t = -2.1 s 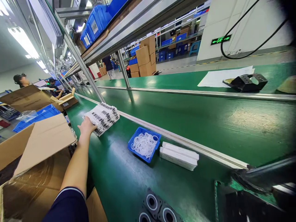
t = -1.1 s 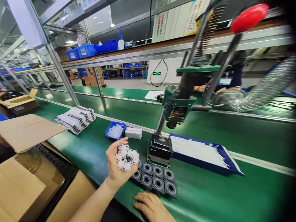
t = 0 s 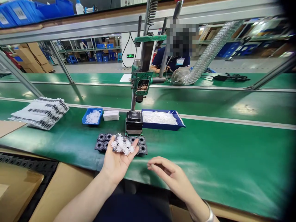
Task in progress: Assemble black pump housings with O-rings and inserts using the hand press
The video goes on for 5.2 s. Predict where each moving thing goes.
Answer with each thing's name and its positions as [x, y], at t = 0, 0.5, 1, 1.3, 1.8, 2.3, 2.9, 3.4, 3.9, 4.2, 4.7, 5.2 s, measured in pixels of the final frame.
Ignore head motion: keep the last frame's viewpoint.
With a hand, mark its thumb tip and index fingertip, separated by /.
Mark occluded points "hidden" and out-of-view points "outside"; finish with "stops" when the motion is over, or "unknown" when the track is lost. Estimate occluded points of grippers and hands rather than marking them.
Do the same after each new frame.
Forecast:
bunch of white-and-black impeller rotors: [123, 146] [128, 157] [131, 162] [129, 162] [127, 162] [123, 160] [121, 156] [122, 164] [131, 166] [130, 167] [125, 167] [130, 172]
white-and-black impeller rotor: hidden hidden hidden hidden hidden [141, 163] [142, 139] stops
white-and-black impeller rotor: hidden hidden hidden hidden hidden hidden hidden hidden [141, 172] [143, 169] [143, 148] [143, 149]
left hand: [114, 136]/[122, 136] [135, 160]/[128, 145] [129, 161]/[132, 151] [131, 166]/[131, 152] [134, 170]/[129, 153] [132, 165]/[124, 152] [120, 156]/[122, 146] [128, 173]/[123, 156] [138, 173]/[131, 157] [137, 172]/[131, 157] [128, 169]/[129, 157] [137, 184]/[135, 162]
right hand: [152, 165]/[148, 165] [136, 174]/[136, 151] [136, 173]/[139, 157] [134, 174]/[138, 164] [137, 170]/[135, 167] [143, 163]/[143, 161] [144, 139]/[142, 133] [128, 176]/[131, 168] [141, 177]/[141, 173] [145, 169]/[143, 166] [144, 151]/[139, 143] [132, 177]/[135, 172]

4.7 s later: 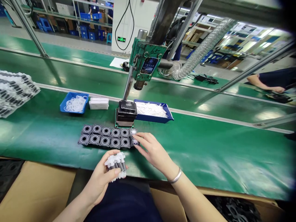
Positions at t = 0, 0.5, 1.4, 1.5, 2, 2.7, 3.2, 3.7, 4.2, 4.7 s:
bunch of white-and-black impeller rotors: [117, 165] [121, 170] [109, 157] [108, 158] [110, 158] [112, 164] [108, 163] [104, 161] [105, 167] [99, 162]
white-and-black impeller rotor: hidden [129, 170] [129, 131] [125, 132] stops
white-and-black impeller rotor: hidden hidden hidden hidden hidden [121, 163] [121, 164] [127, 141] stops
white-and-black impeller rotor: hidden hidden hidden hidden hidden hidden hidden hidden [117, 161] [115, 132]
left hand: [121, 168]/[120, 153] [130, 183]/[126, 158] [112, 161]/[112, 149] [111, 161]/[111, 149] [117, 164]/[113, 151] [116, 171]/[117, 155] [114, 171]/[113, 156] [109, 166]/[109, 153] [108, 174]/[111, 157] [100, 164]/[102, 154]
right hand: [137, 144]/[132, 137] [125, 177]/[127, 170] [128, 130]/[126, 129] [125, 133]/[123, 132] [115, 172]/[117, 150] [117, 169]/[122, 152] [119, 170]/[121, 158] [127, 142]/[126, 141] [113, 162]/[110, 157] [114, 138]/[110, 129]

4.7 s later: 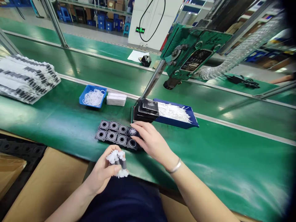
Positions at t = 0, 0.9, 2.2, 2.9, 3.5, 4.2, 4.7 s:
bunch of white-and-black impeller rotors: [118, 162] [118, 161] [108, 158] [103, 154] [102, 152] [96, 149] [94, 149]
white-and-black impeller rotor: hidden hidden hidden hidden [110, 150] [113, 124] [113, 125]
left hand: [121, 166]/[121, 154] [122, 165]/[119, 151] [113, 162]/[113, 150] [110, 157]/[108, 147] [112, 157]/[107, 143] [100, 151]/[100, 138] [102, 150]/[101, 141]
right hand: [133, 139]/[130, 129] [139, 144]/[131, 140] [122, 133]/[120, 126] [127, 141]/[123, 137] [105, 157]/[105, 151] [111, 124]/[109, 123] [98, 164]/[98, 139]

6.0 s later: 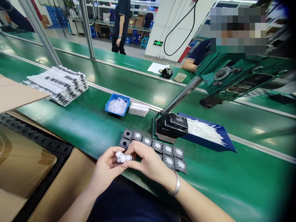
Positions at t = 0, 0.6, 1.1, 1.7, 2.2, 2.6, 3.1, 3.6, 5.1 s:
bunch of white-and-black impeller rotors: [121, 157] [114, 153] [113, 153] [104, 142] [108, 119] [109, 121] stops
group of black pump housings: [153, 150] [153, 150] [153, 150] [153, 150] [153, 150] [155, 150] [168, 155] stops
white-and-black impeller rotor: [169, 162] [169, 162] [169, 162] [169, 162] [169, 162] [171, 159] [190, 167] stops
white-and-black impeller rotor: [158, 146] [158, 146] [158, 146] [158, 146] [158, 146] [161, 144] [178, 151] stops
white-and-black impeller rotor: [159, 157] [159, 157] [159, 157] [159, 157] [159, 157] [162, 156] [179, 164] stops
white-and-black impeller rotor: [147, 141] [147, 141] [147, 141] [147, 141] [147, 141] [150, 140] [168, 148] stops
white-and-black impeller rotor: [145, 153] [145, 153] [145, 153] [145, 153] [145, 153] [149, 152] hidden hidden [175, 160]
white-and-black impeller rotor: hidden [134, 147] [134, 147] [134, 147] [134, 147] [140, 147] hidden hidden [183, 156]
white-and-black impeller rotor: [128, 158] [128, 132] stops
white-and-black impeller rotor: hidden hidden [126, 148] [123, 143] stops
left hand: [128, 166]/[123, 152] [116, 153]/[112, 141] [117, 154]/[112, 142] [109, 145]/[103, 134] [110, 120]/[106, 114] [142, 156]/[150, 137] [181, 158]/[190, 144] unknown
right hand: [122, 166]/[128, 160] [126, 138]/[124, 131] [129, 150]/[126, 144] [124, 147]/[119, 141] [196, 154]/[196, 142] [166, 171]/[168, 145] [217, 149]/[215, 137] [208, 127]/[209, 125] [203, 140]/[194, 137]

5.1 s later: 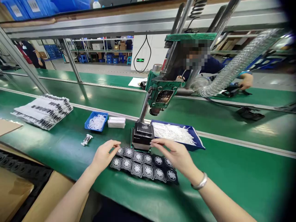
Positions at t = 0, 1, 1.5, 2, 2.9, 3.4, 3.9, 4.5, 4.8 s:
thin white pin: hidden hidden hidden hidden hidden hidden hidden [156, 133] [137, 142]
thin white pin: hidden hidden hidden hidden hidden hidden hidden [159, 153] [151, 151]
left hand: [118, 147]/[121, 145] [120, 155]/[125, 147] [125, 164]/[130, 155] [126, 166]/[131, 156] [121, 168]/[127, 144] [170, 150]/[173, 142] unknown
right hand: [156, 144]/[152, 143] [128, 148]/[131, 142] [133, 158]/[130, 157] [134, 159]/[131, 158] [127, 176]/[127, 148] [183, 132]/[181, 132] [186, 131]/[182, 132] [162, 154]/[159, 155] [153, 152]/[151, 154]

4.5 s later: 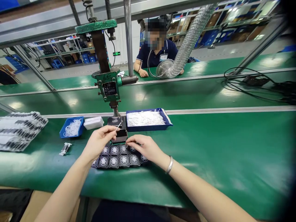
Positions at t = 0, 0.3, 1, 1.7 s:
thin white pin: [118, 126] [105, 139] hidden hidden
left hand: [116, 131]/[118, 129] [108, 142]/[106, 142] [114, 148]/[117, 148] [115, 150]/[118, 142]
right hand: [128, 143]/[126, 145] [123, 144]/[122, 145] [128, 139]/[129, 141] [138, 120]/[138, 120]

